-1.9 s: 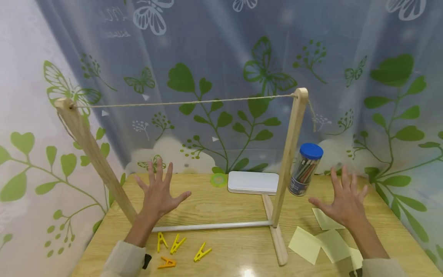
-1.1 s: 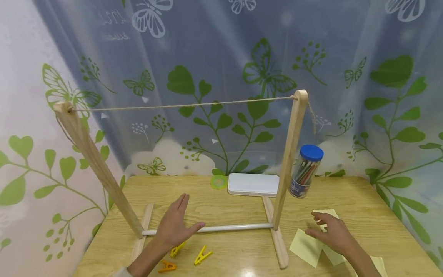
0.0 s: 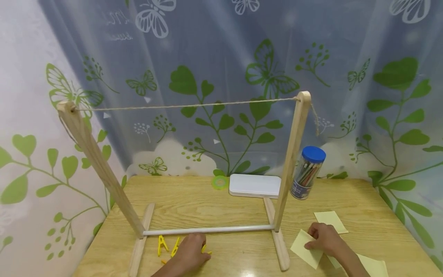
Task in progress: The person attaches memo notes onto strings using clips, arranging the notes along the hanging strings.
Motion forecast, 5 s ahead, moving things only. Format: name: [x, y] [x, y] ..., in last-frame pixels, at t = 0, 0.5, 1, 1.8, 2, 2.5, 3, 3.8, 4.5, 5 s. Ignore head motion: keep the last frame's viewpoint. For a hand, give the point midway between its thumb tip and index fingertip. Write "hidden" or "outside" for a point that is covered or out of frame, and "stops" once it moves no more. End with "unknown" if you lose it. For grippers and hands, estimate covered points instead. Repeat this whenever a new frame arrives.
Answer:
yellow clip: [207, 253] [203, 240] [208, 221] [222, 156] [230, 143] [244, 109] [250, 96] [253, 103] stops
yellow memo note: [307, 249] [309, 243] [306, 242] [263, 185] [258, 171] [251, 146] [252, 138] [257, 129] [256, 129] [253, 124]
left hand: [208, 247] [209, 238] [214, 216] [223, 154] [231, 141] [244, 107] [249, 93] [253, 98] [251, 95] [231, 101]
right hand: [303, 237] [307, 230] [304, 225] [269, 190] [265, 179] [256, 155] [257, 147] [258, 137] [259, 139] [251, 151]

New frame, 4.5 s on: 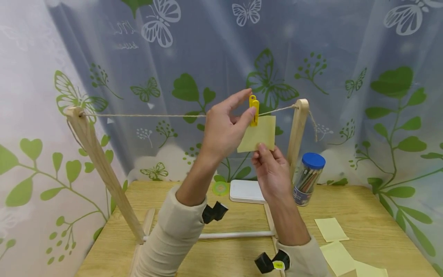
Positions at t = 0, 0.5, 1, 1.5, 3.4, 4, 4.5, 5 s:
yellow clip: [178, 255] [178, 255] [178, 255] [178, 255] [180, 243] [179, 223] [191, 196] [202, 167]
yellow memo note: [332, 229] [332, 229] [332, 229] [332, 229] hidden [328, 219] [312, 222] [267, 203]
left hand: [252, 101] [233, 106] [212, 161] [194, 200] [186, 243] [185, 220] [196, 194] [205, 168]
right hand: [259, 143] [252, 156] [278, 192] [307, 207] unknown

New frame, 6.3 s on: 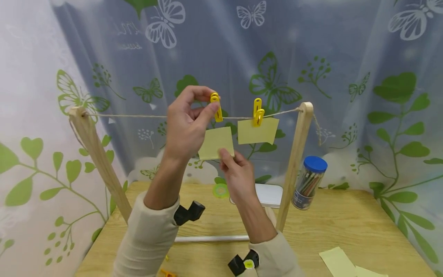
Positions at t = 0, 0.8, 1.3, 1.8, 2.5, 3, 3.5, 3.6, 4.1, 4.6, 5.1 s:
yellow clip: [217, 108] [215, 114] stops
yellow clip: [167, 258] [167, 258] [167, 258] [167, 258] [167, 258] [167, 258] [167, 258] [167, 258] [165, 247] stops
left hand: [217, 102] [216, 109] [218, 107] [220, 107] [212, 109] [195, 170] [180, 213] [175, 223] [170, 245] [169, 247] [164, 252]
right hand: [222, 154] [221, 146] [221, 147] [221, 149] [223, 160] [247, 199] [295, 226] [304, 229] [325, 230] [329, 246] [326, 244]

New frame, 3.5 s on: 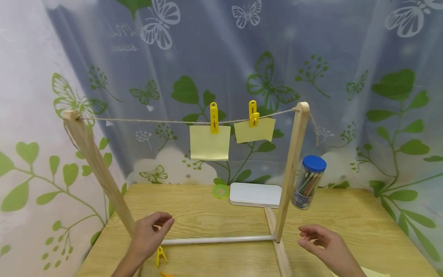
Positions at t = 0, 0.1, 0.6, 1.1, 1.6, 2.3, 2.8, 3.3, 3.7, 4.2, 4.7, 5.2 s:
yellow clip: [161, 255] [161, 255] [162, 250] [163, 251] [164, 252] [164, 241] [164, 216] [164, 178] [169, 153] [170, 126] [161, 115] [161, 118]
yellow memo note: [336, 263] [336, 263] [336, 263] [338, 263] [337, 261] [322, 257] [275, 245] [224, 212] [197, 193] [168, 167] [163, 157] [163, 151]
left hand: [178, 215] [173, 225] [169, 247] [168, 249] [163, 255] [170, 233] [170, 206] [167, 173] [170, 150] [170, 121] [164, 108] [165, 109]
right hand: [294, 227] [303, 229] [325, 230] [329, 246] [326, 244] [315, 237] [284, 234] [236, 210] [209, 193] [184, 174] [180, 166] [181, 161]

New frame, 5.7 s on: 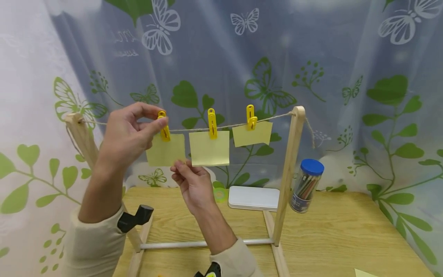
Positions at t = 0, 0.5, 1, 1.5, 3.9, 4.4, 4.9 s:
orange clip: hidden hidden hidden hidden [167, 272] [168, 269] [163, 244]
yellow memo note: [365, 274] [365, 274] [365, 274] [365, 274] hidden hidden [326, 263]
left hand: [171, 119] [173, 118] [172, 115] [155, 134] [169, 267] [171, 260] [168, 237]
right hand: [182, 164] [183, 164] [183, 163] [195, 183] unknown

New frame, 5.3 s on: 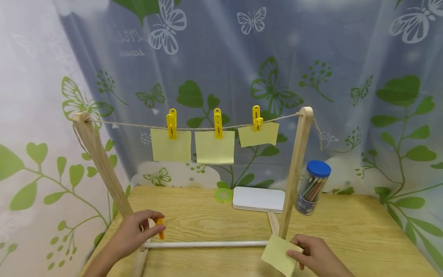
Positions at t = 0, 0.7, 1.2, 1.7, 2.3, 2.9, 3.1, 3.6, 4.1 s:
orange clip: [161, 228] [139, 187] [129, 155] [125, 129] [123, 122] [124, 128] [124, 128] [125, 125] hidden
yellow memo note: [282, 255] [209, 222] [165, 195] [140, 177] [135, 160] [132, 153] [132, 151] [131, 149] hidden
left hand: [168, 218] [146, 182] [134, 153] [130, 126] [127, 115] [132, 123] stops
right hand: [285, 246] [213, 217] [176, 200] [158, 183] [146, 168] [142, 163] stops

